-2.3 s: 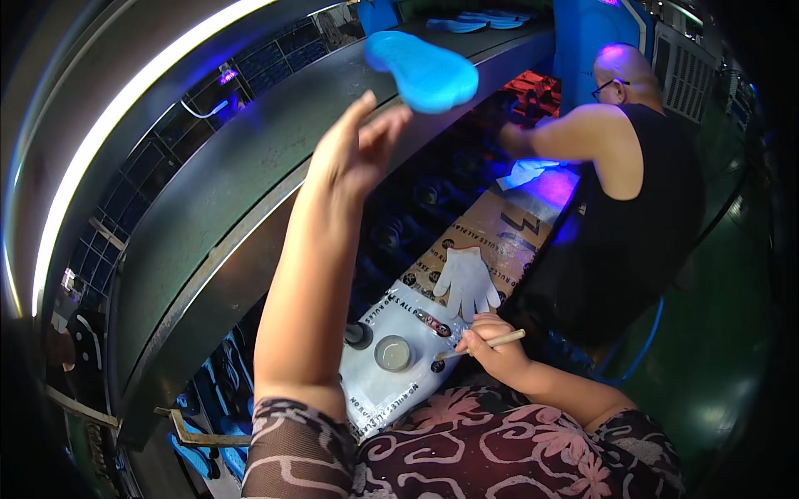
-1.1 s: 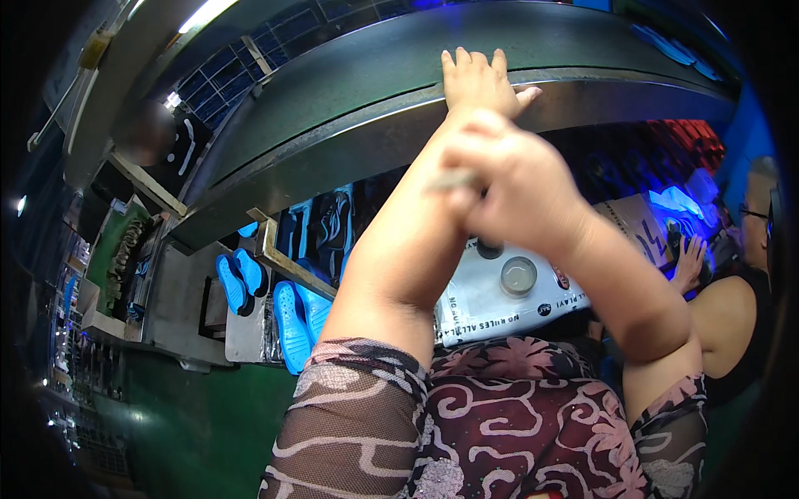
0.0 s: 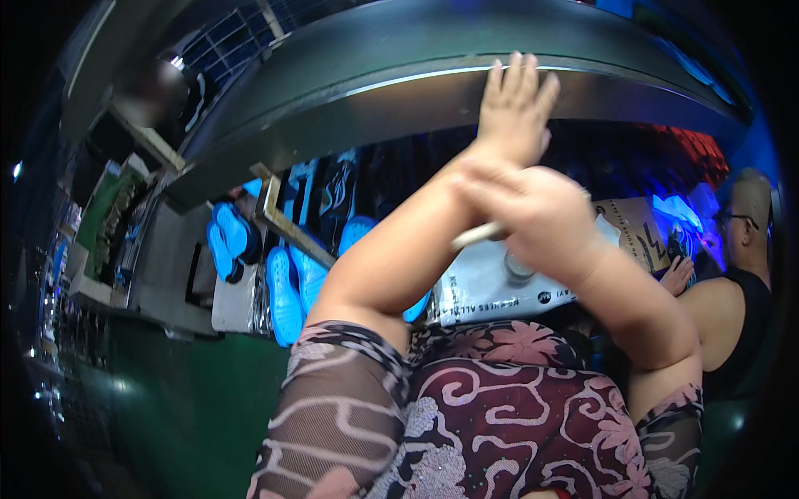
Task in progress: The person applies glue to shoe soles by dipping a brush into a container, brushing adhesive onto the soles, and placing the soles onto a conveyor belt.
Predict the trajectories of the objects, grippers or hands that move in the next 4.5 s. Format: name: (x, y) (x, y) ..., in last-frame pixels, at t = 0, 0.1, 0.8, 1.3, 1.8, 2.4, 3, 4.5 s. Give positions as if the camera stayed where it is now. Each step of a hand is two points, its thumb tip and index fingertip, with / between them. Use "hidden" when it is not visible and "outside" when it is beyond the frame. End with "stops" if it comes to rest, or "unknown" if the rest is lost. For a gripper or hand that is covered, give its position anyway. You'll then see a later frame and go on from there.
wooden-handled glue brush: (479, 233) (536, 218) (564, 264) (568, 271) (556, 286) (549, 288) stops
blue shoe sole: (356, 240) (356, 240) (362, 271) (402, 242) (475, 200) (466, 207) (456, 208) (442, 213)
left hand: (547, 127)/(553, 79) (517, 210)/(526, 166) (352, 306)/(330, 293) (405, 290)/(395, 273) (469, 275)/(459, 253) (467, 279)/(453, 250) stops
right hand: (498, 216)/(469, 189) (542, 206)/(519, 185) (585, 242)/(556, 258) (567, 256)/(554, 265) (542, 275)/(534, 282) (529, 278)/(528, 284) (524, 288)/(526, 290) (525, 280)/(525, 290)

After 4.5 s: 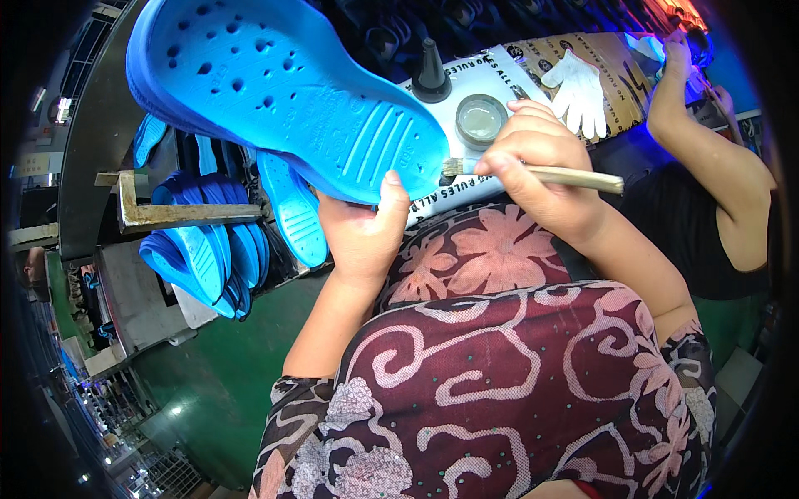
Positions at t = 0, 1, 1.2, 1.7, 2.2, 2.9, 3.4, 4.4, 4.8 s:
wooden-handled glue brush: (533, 173) (633, 154) (644, 167) (612, 148) (549, 131) (522, 108) (538, 99) (521, 154) (526, 149)
blue shoe sole: (313, 151) (313, 151) (313, 151) (313, 151) (313, 151) (350, 161) (358, 150) (315, 49) (304, 57)
right hand: (497, 160)/(498, 173) (616, 133)/(609, 148) (633, 142)/(620, 156) (596, 130)/(586, 149) (541, 107)/(531, 129) (498, 99)/(503, 109) (514, 85)/(511, 102) (478, 145)/(482, 152) (475, 135)/(486, 148)

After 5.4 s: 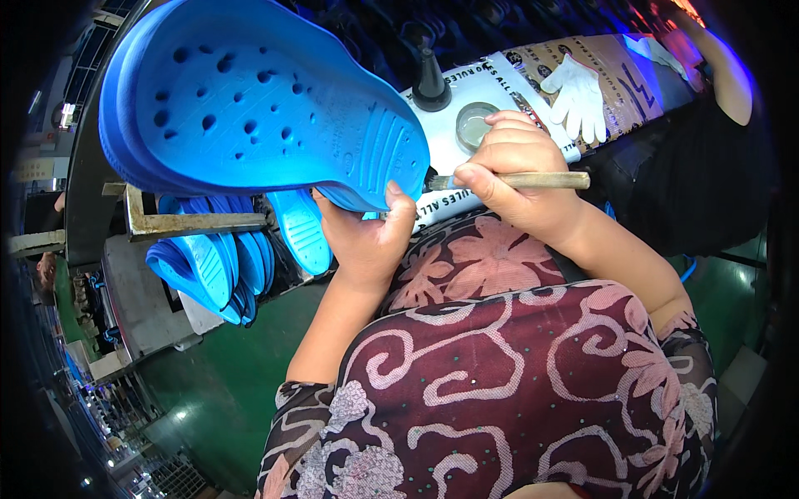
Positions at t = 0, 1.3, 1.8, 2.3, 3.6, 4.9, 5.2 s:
wooden-handled glue brush: (507, 181) (511, 173) (592, 148) (636, 168) (568, 154) stops
blue shoe sole: (268, 110) (275, 105) (330, 28) hidden hidden hidden hidden
blue shoe sole: (298, 222) (298, 222) (298, 222) (298, 222) (298, 222) (294, 188) (303, 195)
left hand: (395, 189)/(333, 150) (403, 190)/(341, 155) (372, 169)/(321, 97) unknown
right hand: (460, 177)/(475, 181) (457, 163)/(478, 172) (564, 122)/(553, 147) (635, 143)/(613, 160) (557, 127)/(547, 155) stops

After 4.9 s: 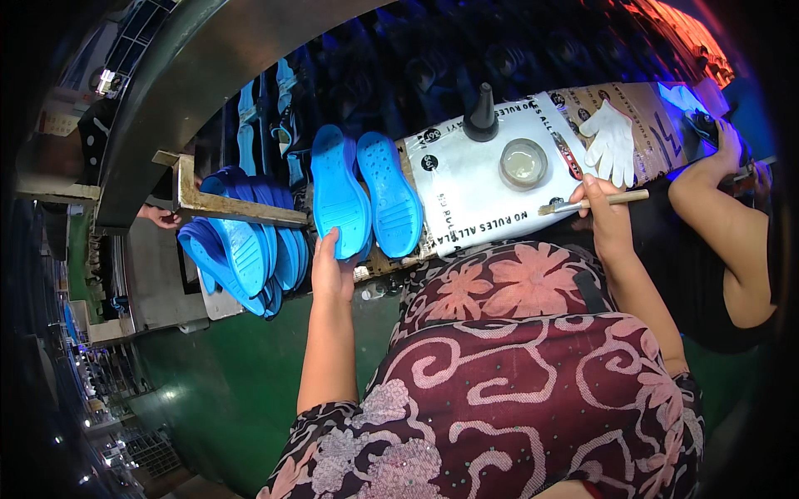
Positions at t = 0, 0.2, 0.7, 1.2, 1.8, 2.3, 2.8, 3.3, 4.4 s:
wooden-handled glue brush: (594, 202) (590, 200) (597, 181) (411, 216) (401, 198) (537, 143) (562, 156) (563, 153) (562, 190)
blue shoe sole: (340, 193) (347, 202) (338, 212) (303, 203) (235, 173) (357, 222) (368, 201) (355, 182) (394, 93)
left hand: (335, 231)/(338, 225) (349, 246)/(346, 240) (324, 254)/(341, 248) (309, 255)/(321, 266) (267, 235)/(285, 234) (363, 273)/(376, 274) (373, 242)/(378, 254) (376, 240)/(376, 231) (444, 190)/(431, 174)
right hand: (588, 177)/(575, 201) (585, 175)/(572, 201) (587, 154)/(575, 182) (403, 232)/(384, 230) (377, 246)/(371, 233) (520, 125)/(498, 114) (551, 137)/(547, 158) (544, 137)/(542, 154) (535, 175)/(530, 185)

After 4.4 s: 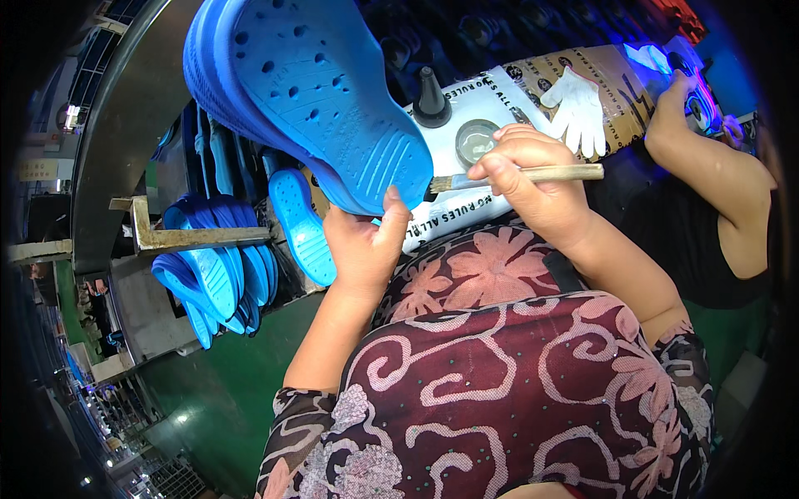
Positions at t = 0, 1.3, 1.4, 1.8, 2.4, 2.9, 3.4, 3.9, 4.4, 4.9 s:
wooden-handled glue brush: (516, 176) (499, 194) (498, 200) (494, 199) (586, 168) (612, 176) (579, 169) (558, 171) (554, 158) (507, 202)
blue shoe sole: (310, 106) (291, 120) (284, 120) (277, 119) (297, 47) hidden hidden hidden hidden hidden
blue shoe sole: (346, 190) (346, 190) (346, 190) (346, 190) (346, 190) (346, 190) (346, 190) (346, 190) (313, 166) (320, 122)
left hand: (390, 191)/(376, 176) (393, 200)/(381, 182) (391, 200)/(378, 182) (387, 198)/(376, 184) (362, 191)/(335, 132) unknown
right hand: (482, 165)/(480, 175) (456, 188)/(467, 194) (456, 191)/(467, 197) (452, 190)/(466, 195) (561, 144)/(552, 165) (602, 153)/(590, 167) (568, 151)/(554, 167) (539, 155)/(529, 172) (532, 134)/(518, 161) (467, 194)/(477, 204)

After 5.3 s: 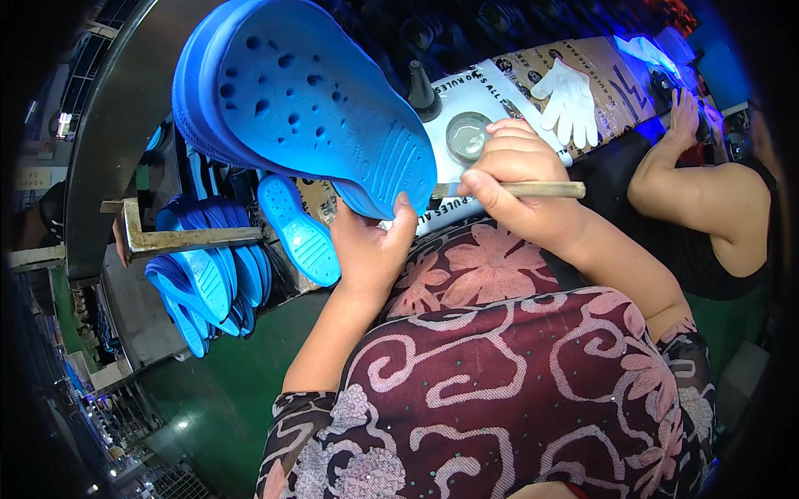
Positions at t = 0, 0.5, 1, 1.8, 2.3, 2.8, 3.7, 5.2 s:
wooden-handled glue brush: (509, 190) (502, 206) (507, 212) (584, 169) (609, 179) (574, 168) (565, 157) (538, 203)
blue shoe sole: (306, 110) (299, 117) (262, 151) outside hidden hidden hidden hidden
blue shoe sole: (297, 230) (297, 230) (297, 230) hidden hidden (293, 232) (298, 181) (311, 104)
left hand: (403, 197)/(378, 175) (404, 197)/(379, 178) (404, 198)/(376, 172) (390, 179)/(340, 109) unknown
right hand: (464, 184)/(477, 188) (464, 204)/(477, 200) (467, 204)/(480, 206) (550, 148)/(552, 163) (599, 158)/(589, 173) (563, 148)/(552, 165) (552, 140)/(536, 163) (502, 198)/(510, 200)

